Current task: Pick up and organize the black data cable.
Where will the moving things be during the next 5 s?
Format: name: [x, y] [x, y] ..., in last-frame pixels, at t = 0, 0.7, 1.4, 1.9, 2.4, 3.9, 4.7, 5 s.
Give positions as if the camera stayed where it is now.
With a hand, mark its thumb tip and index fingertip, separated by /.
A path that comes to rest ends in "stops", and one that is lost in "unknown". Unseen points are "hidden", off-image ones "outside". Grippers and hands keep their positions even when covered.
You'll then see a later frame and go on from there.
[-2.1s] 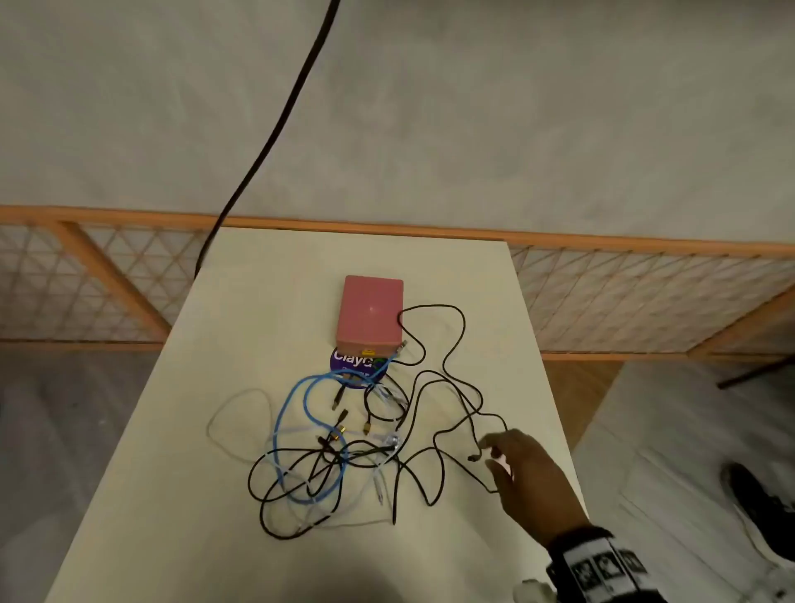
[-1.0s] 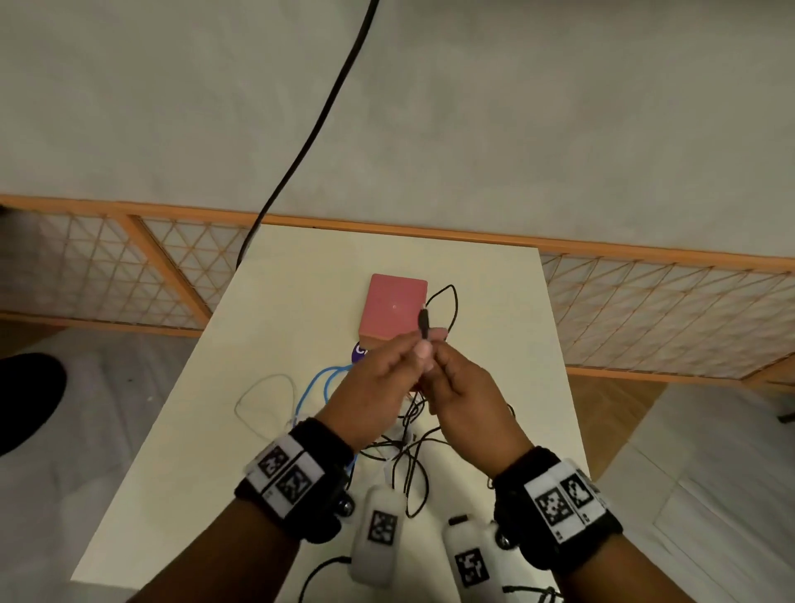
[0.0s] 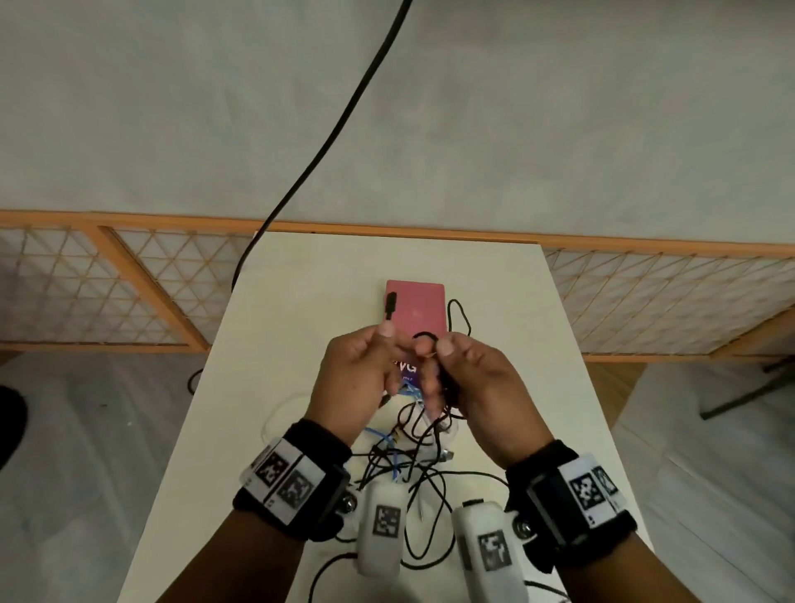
black data cable with small plug: [422, 336] [453, 308] [436, 302] [433, 317] [400, 301] [353, 370] [342, 337] [338, 338]
left hand: [390, 322]/[416, 356] [466, 311]/[489, 347] [451, 311]/[464, 330] [456, 323]/[475, 345] [371, 257]/[391, 276] [349, 357]/[355, 383] [339, 358]/[345, 383] [337, 361]/[346, 384]
right hand: [439, 341]/[415, 358] [465, 334]/[459, 365] [460, 346]/[461, 380] [464, 341]/[462, 375] [459, 351]/[463, 389] [383, 283]/[374, 280] [403, 399]/[386, 393] [386, 407]/[377, 398]

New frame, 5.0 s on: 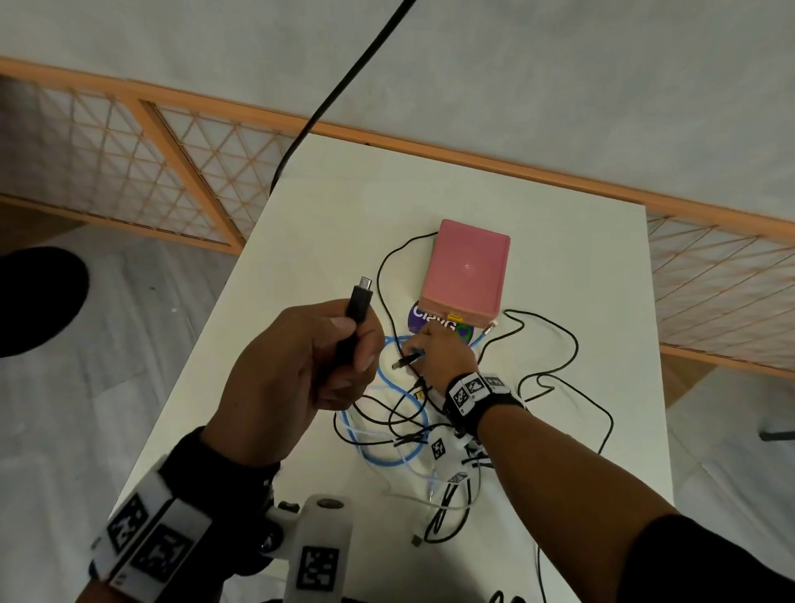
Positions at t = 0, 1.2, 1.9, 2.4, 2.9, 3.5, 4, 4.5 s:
black data cable with small plug: [358, 306] [461, 261] [420, 209] [406, 238] [486, 285] [401, 232] [471, 290] [486, 293]
left hand: [350, 340]/[357, 372] [488, 271]/[492, 317] [454, 242]/[416, 300] [451, 248]/[466, 320] [526, 297]/[497, 370] [460, 263]/[452, 284] [495, 311]/[491, 351] [508, 313]/[496, 357]
right hand: [412, 366]/[403, 353] [479, 340]/[503, 331] [541, 367]/[548, 416] [559, 325]/[532, 363] [518, 335]/[495, 378] [489, 364]/[478, 406] stops

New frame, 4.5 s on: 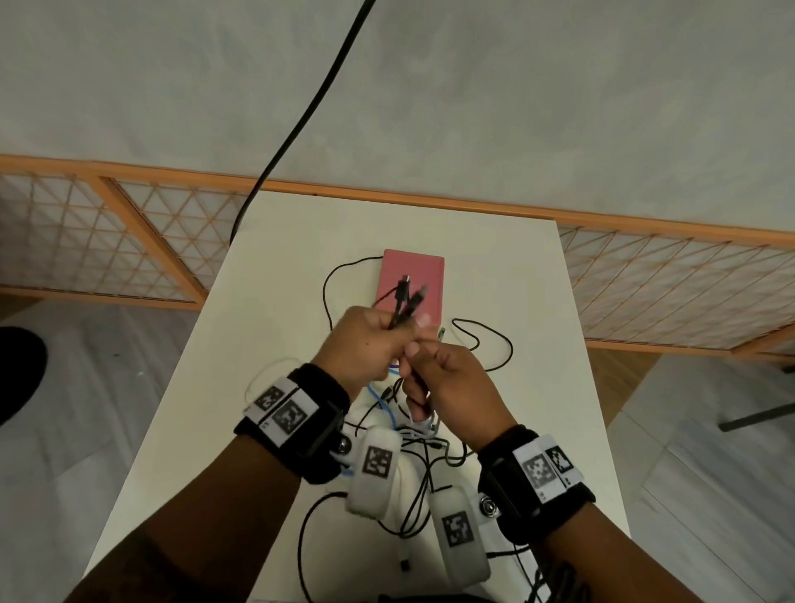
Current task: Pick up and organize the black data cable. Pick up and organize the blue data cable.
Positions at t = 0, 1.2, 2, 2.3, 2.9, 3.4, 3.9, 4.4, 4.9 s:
black data cable with small plug: [402, 293] [375, 273] [393, 296] [373, 279] [359, 268] [380, 273] [363, 273] [332, 275] [327, 281]
black data cable with USB-A plug: [410, 308] [390, 299] [396, 301] [391, 304] [380, 305] [392, 284] [377, 280] [351, 279] [348, 295]
left hand: [422, 307]/[417, 342] [398, 289]/[403, 318] [410, 301]/[404, 338] [399, 284]/[405, 323] [382, 282]/[390, 304] [404, 295]/[409, 317] [391, 290]/[397, 316] [339, 285]/[346, 326] [334, 293]/[333, 338]
right hand: [411, 345]/[407, 380] [414, 344]/[408, 381] [415, 352]/[411, 392] [418, 351]/[408, 385] [414, 352]/[407, 392] [423, 344]/[412, 376] [393, 338]/[397, 328] [409, 262]/[403, 262] [383, 256]/[367, 256]

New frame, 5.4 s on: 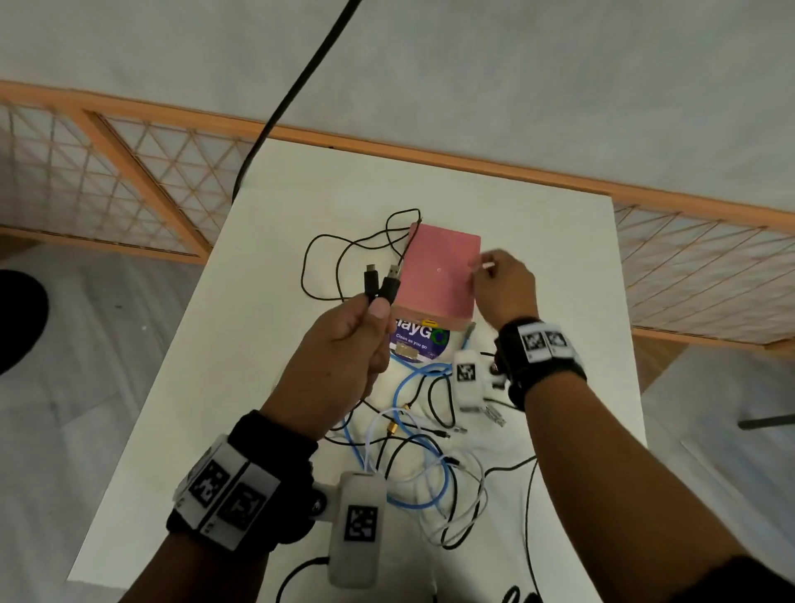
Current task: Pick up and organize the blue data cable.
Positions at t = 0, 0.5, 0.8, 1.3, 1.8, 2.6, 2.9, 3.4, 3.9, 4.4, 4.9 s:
black data cable with small plug: [371, 282] [392, 296] [389, 302] [423, 302] [389, 259] [390, 268] [430, 284] [380, 261] [430, 297] [436, 297] [390, 274]
black data cable with USB-A plug: [390, 287] [411, 298] [406, 307] [443, 311] [411, 257] [410, 275] [457, 290] [405, 259] [447, 296] [455, 299] [407, 273]
blue data cable: [404, 429] [413, 434] [432, 425] [447, 452] [444, 419] [482, 401] [493, 376] [465, 379] [464, 402] [454, 379] [469, 403]
left hand: [378, 301]/[386, 336] [408, 315]/[410, 338] [432, 332]/[424, 351] [462, 339]/[459, 365] [430, 288]/[446, 325] [442, 279]/[438, 337] [501, 358]/[475, 376] [436, 298]/[439, 322] [464, 324]/[454, 359] [455, 317]/[448, 349] [441, 294]/[437, 330]
right hand: [485, 271]/[472, 268] [463, 343]/[473, 346] [483, 322]/[482, 323] [435, 369]/[473, 382] [429, 395]/[420, 434] [469, 376]/[440, 403] [471, 365]/[449, 405] [465, 369]/[444, 401] [462, 360]/[445, 396] [464, 366]/[443, 403] [461, 367]/[444, 399]

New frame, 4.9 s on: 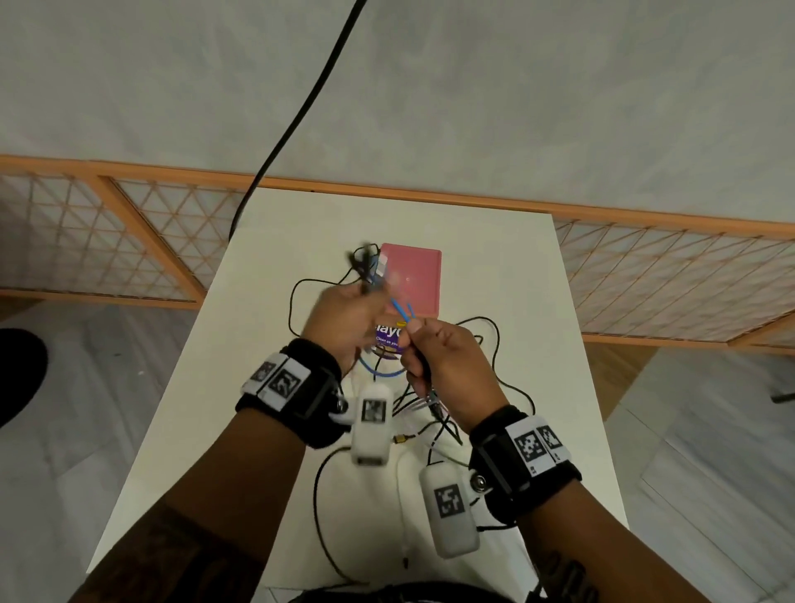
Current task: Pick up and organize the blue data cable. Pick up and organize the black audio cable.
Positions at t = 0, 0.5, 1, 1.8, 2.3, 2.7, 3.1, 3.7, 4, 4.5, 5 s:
black data cable with small plug: [356, 262] [363, 266] [327, 253] [346, 257] [357, 270] [373, 269] [367, 272] [368, 277] [364, 278] [370, 273] [367, 261]
black data cable with USB-A plug: [369, 261] [376, 262] [339, 248] [358, 257] [368, 273] [386, 273] [382, 275] [382, 275] [379, 277] [387, 274] [381, 270]
blue data cable: [400, 311] [398, 301] [382, 306] [360, 340] [369, 347] [390, 306] [383, 311] [389, 310] [392, 316] [403, 294] [398, 299]
short black cable: hidden hidden hidden hidden [397, 403] [397, 403] [395, 430] [417, 370] [424, 326] [388, 333] [401, 332]
left hand: [395, 274]/[396, 303] [404, 276]/[400, 303] [367, 261]/[371, 284] [346, 265]/[339, 313] [364, 281]/[363, 323] [380, 279]/[370, 324] [374, 283]/[364, 331] [375, 279]/[373, 323] [382, 285]/[385, 321] [392, 298]/[404, 320] [375, 295]/[358, 324]
right hand: [414, 324]/[402, 348] [412, 317]/[400, 338] [413, 347]/[389, 336] [377, 291]/[364, 279] [395, 247]/[384, 247] [431, 308]/[418, 310] [405, 404]/[405, 395] [423, 381]/[439, 387] [431, 315]/[430, 329] [394, 336]/[390, 356] [448, 321]/[452, 347]

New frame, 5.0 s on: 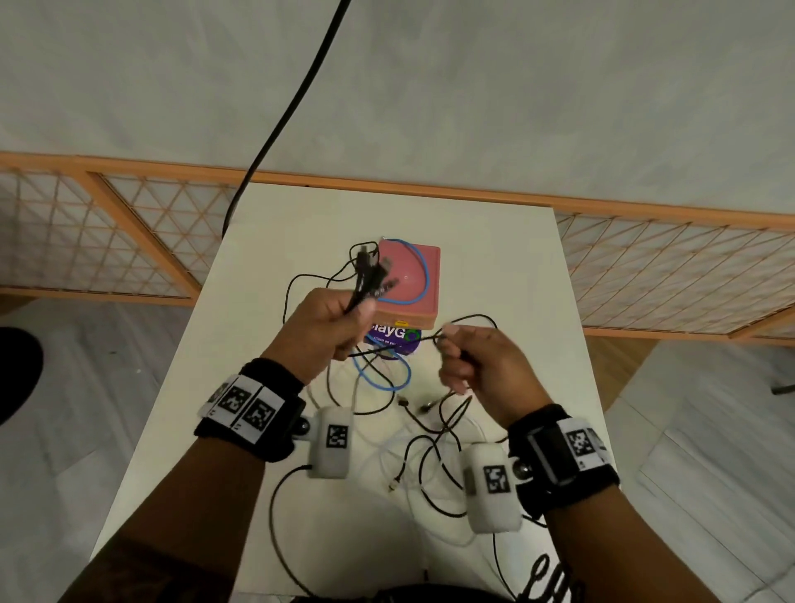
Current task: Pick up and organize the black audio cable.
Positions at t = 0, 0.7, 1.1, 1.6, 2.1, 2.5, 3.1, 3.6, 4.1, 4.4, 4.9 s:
black data cable with small plug: [361, 265] [308, 247] [336, 248] [350, 271] [353, 279] [343, 286] [377, 275] [341, 259] [373, 293] [340, 272] [324, 273]
black data cable with USB-A plug: [376, 274] [326, 246] [356, 247] [375, 271] [378, 283] [363, 289] [399, 279] [369, 250] [394, 304] [364, 275] [342, 270]
blue data cable: [395, 305] [378, 304] [391, 305] [401, 302] [389, 305] [387, 305] [395, 296] [397, 301] [398, 297] [399, 300] [396, 304]
short black cable: [397, 347] [378, 319] [390, 347] [385, 375] [377, 383] [376, 382] [376, 394] hidden hidden hidden hidden
black audio cable with gold plugs: [432, 460] [432, 460] [432, 460] [432, 460] [416, 442] [422, 434] [390, 351] [369, 354] [411, 340] [391, 332] [390, 337]
left hand: [371, 301]/[353, 331] [348, 266]/[361, 273] [350, 258]/[355, 309] [377, 296]/[383, 329] [371, 305]/[379, 336] [363, 304]/[369, 332] [402, 296]/[391, 335] [369, 266]/[386, 299] [412, 316]/[399, 354] [389, 289]/[387, 310] [379, 285]/[390, 300]
right hand: [447, 326]/[451, 355] [411, 347]/[405, 372] [402, 378]/[385, 388] [385, 412]/[377, 425] [417, 400]/[442, 400] [421, 397]/[433, 410] [399, 320]/[392, 346] [383, 347]/[385, 385] [426, 324]/[417, 349] [406, 340]/[399, 372] [413, 340]/[406, 372]

